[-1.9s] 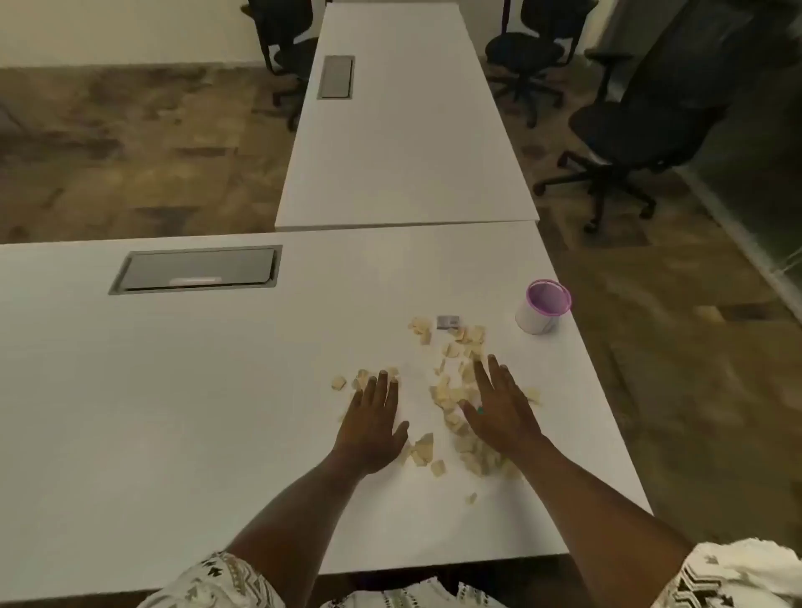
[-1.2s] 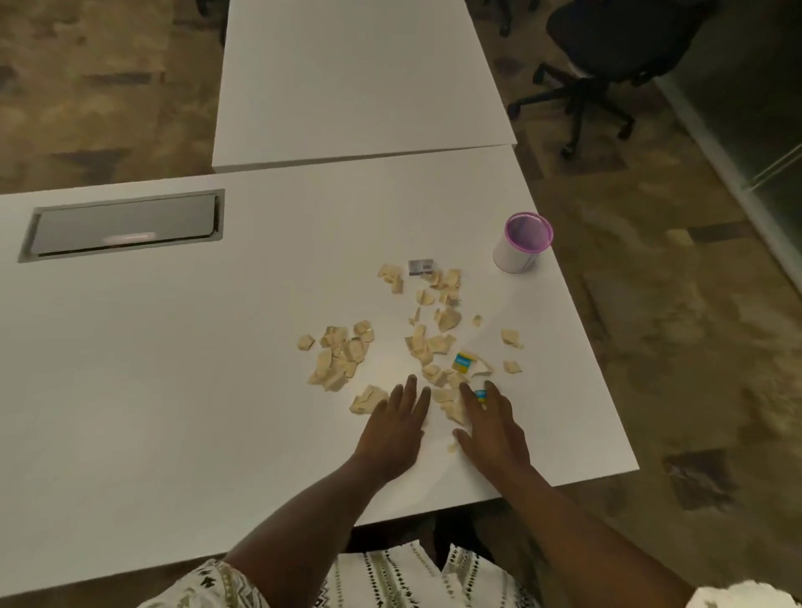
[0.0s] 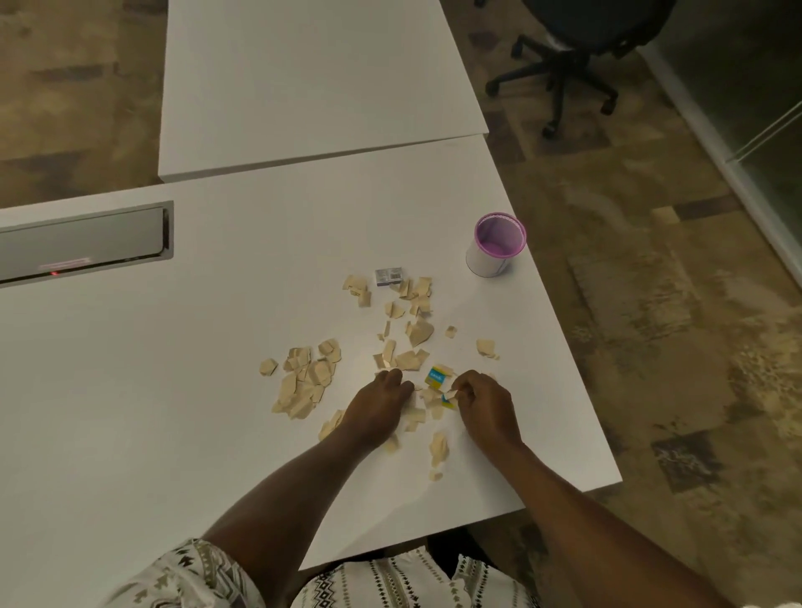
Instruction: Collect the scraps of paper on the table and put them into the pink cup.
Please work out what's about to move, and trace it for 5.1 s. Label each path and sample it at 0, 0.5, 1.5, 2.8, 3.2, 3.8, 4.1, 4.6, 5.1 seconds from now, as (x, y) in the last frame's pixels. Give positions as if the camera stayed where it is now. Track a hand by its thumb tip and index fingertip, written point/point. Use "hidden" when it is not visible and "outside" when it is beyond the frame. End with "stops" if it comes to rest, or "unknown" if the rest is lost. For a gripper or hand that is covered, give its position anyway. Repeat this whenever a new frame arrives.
yellow and blue wrapper scrap: (449, 400) (455, 350) (497, 248) stops
yellow and blue wrapper scrap: (436, 377) (436, 377) (436, 377) (434, 371) (428, 356) stops
bunch of beige paper scraps: hidden hidden hidden hidden hidden (479, 331) (509, 263) (506, 248) hidden
bunch of beige paper scraps: hidden hidden hidden hidden hidden (414, 335) (467, 268) hidden hidden
left hand: (401, 396)/(404, 394) (401, 356)/(409, 356) (471, 231)/(473, 232) (405, 393)/(408, 373) (390, 377)/(399, 369) (406, 333)/(413, 321) (458, 267)/(463, 256) (489, 224)/(497, 224) (454, 302)/(455, 306)
right hand: (471, 391)/(459, 390) (478, 347)/(472, 341) (528, 246)/(521, 244) (459, 385)/(450, 369) (472, 388)/(457, 367) (483, 328)/(481, 318) (512, 263)/(511, 256) (525, 235)/(520, 218) (482, 313)/(477, 307)

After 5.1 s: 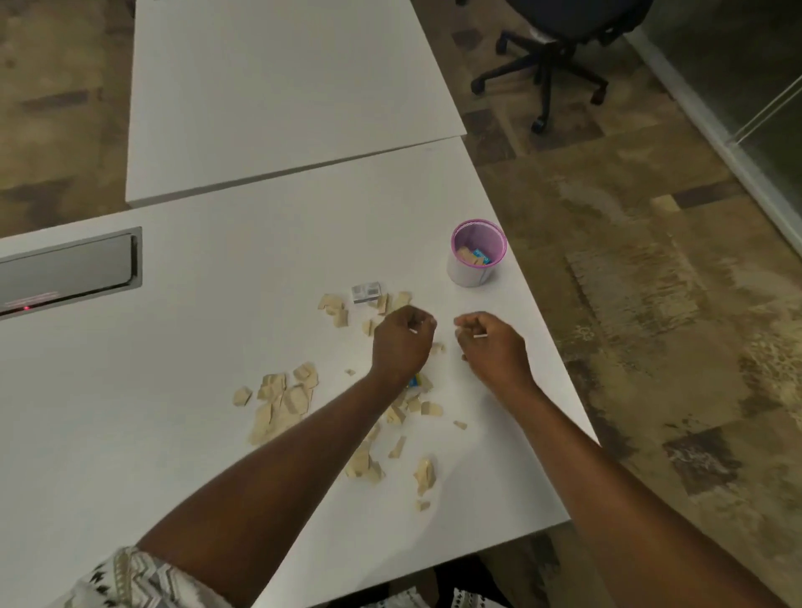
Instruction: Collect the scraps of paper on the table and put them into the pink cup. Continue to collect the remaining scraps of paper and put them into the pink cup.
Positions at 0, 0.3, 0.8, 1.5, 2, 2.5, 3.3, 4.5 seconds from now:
bunch of beige paper scraps: hidden hidden hidden hidden hidden (388, 377) (481, 251) (466, 251)
bunch of beige paper scraps: hidden hidden hidden hidden hidden (321, 410) (441, 248) hidden
left hand: (429, 322)/(432, 325) (385, 422)/(384, 414) (376, 516)/(367, 500) (332, 479)/(325, 431) (316, 460)/(319, 446) (315, 416)/(328, 411) (447, 256)/(447, 248) (389, 299)/(388, 303)
right hand: (461, 331)/(455, 324) (427, 454)/(415, 451) (419, 491)/(405, 483) (402, 426)/(371, 402) (398, 414)/(383, 411) (389, 376)/(382, 375) (485, 255)/(486, 252) (428, 288)/(426, 292)

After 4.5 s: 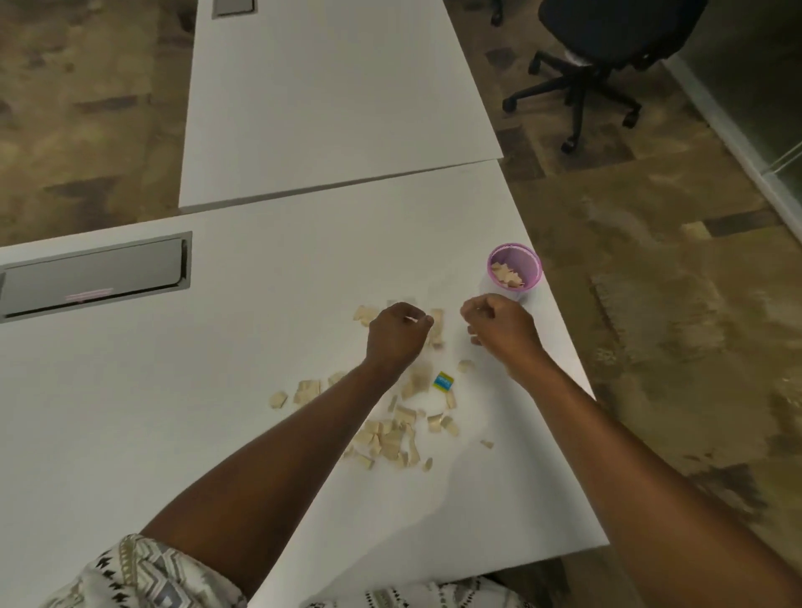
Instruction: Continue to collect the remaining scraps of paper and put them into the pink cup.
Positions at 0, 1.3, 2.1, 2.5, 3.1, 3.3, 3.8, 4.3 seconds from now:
bunch of beige paper scraps: hidden (331, 409) (332, 395) (385, 355) (508, 253) (515, 254) (512, 269) (512, 269)
bunch of beige paper scraps: hidden hidden (397, 391) (444, 346) (533, 260) (532, 258) hidden hidden
left hand: (428, 316)/(426, 319) (313, 442)/(329, 417) (318, 401)/(324, 385) (376, 352)/(378, 338) (497, 251)/(503, 236) (504, 251)/(509, 237) (497, 221)/(506, 247) (427, 334)/(425, 345)
right hand: (466, 308)/(464, 311) (376, 443)/(369, 434) (395, 391)/(391, 384) (441, 343)/(438, 336) (529, 257)/(530, 249) (530, 256)/(527, 245) (539, 248)/(530, 247) (482, 337)/(481, 336)

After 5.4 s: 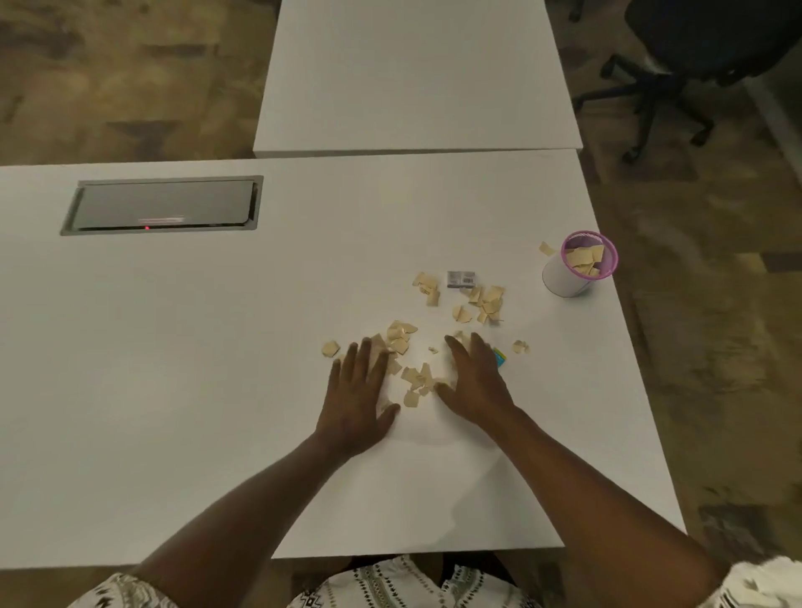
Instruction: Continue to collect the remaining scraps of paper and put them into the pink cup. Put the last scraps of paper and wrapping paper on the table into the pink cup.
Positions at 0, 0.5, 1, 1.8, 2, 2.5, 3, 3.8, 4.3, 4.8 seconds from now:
bunch of beige paper scraps: hidden hidden (399, 361) (428, 333) (445, 316) (496, 295) (581, 244) (587, 248) hidden hidden
bunch of beige paper scraps: hidden hidden (427, 367) (493, 330) (499, 314) (538, 298) (605, 253) hidden hidden hidden

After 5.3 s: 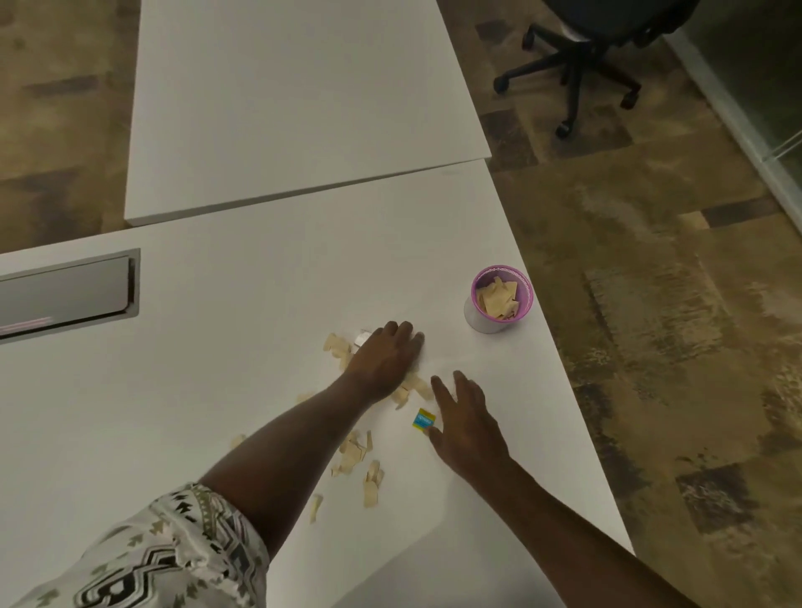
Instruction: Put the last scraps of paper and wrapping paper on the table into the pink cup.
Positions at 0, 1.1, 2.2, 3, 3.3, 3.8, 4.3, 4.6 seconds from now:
yellow and blue wrapper scrap: (424, 421) (445, 430) (511, 285) (488, 299) (491, 302) stops
left hand: (404, 353)/(415, 332) (388, 416)/(395, 416) (494, 293)/(498, 281) (454, 332)/(450, 314) (410, 368)/(404, 351) (331, 431)/(305, 395) (353, 461)/(322, 402) (346, 453)/(325, 402)
right hand: (424, 422)/(438, 371) (446, 434)/(444, 430) (513, 292)/(506, 274) (487, 299)/(490, 293) (467, 314)/(487, 305) (388, 392)/(396, 360) (357, 394)/(329, 357) (364, 438)/(338, 393)

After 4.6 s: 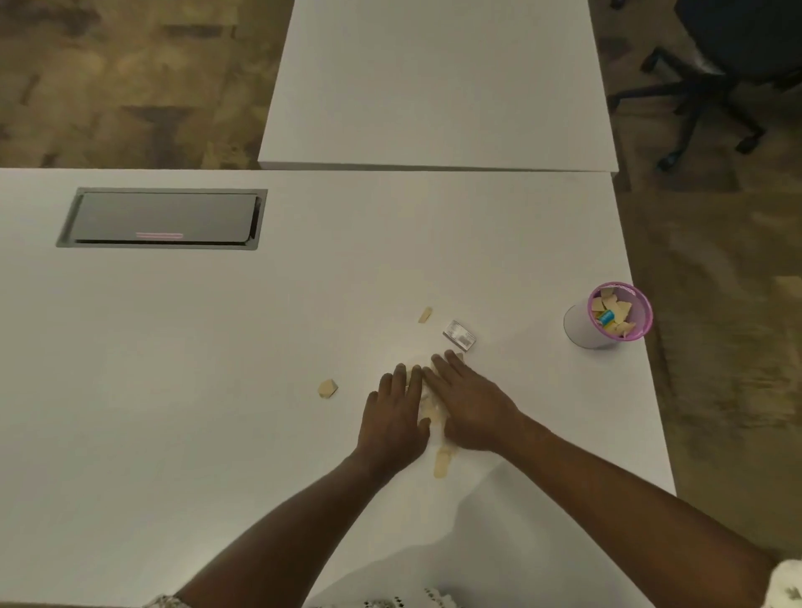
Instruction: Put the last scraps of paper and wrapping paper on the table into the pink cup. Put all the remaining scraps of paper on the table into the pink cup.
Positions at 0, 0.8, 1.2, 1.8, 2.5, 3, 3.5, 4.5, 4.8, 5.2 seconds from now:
bunch of beige paper scraps: hidden (432, 398) (442, 379) (567, 318) (630, 307) hidden hidden hidden hidden hidden
bunch of beige paper scraps: hidden (460, 402) (496, 385) (619, 319) (639, 313) hidden hidden hidden hidden hidden
left hand: (428, 421)/(415, 370) (413, 403)/(423, 406) (430, 390)/(445, 387) (551, 324)/(568, 325) (615, 300)/(621, 291) (525, 354)/(527, 337) (439, 423)/(416, 384) (398, 508)/(396, 479) (405, 455)/(422, 420) (406, 447)/(438, 417)
right hand: (449, 412)/(429, 364) (478, 409)/(465, 407) (498, 388)/(491, 379) (618, 315)/(621, 313) (660, 307)/(648, 300) (579, 339)/(592, 310) (571, 386)/(590, 357) (454, 499)/(441, 476) (473, 440)/(464, 403) (482, 450)/(456, 414)

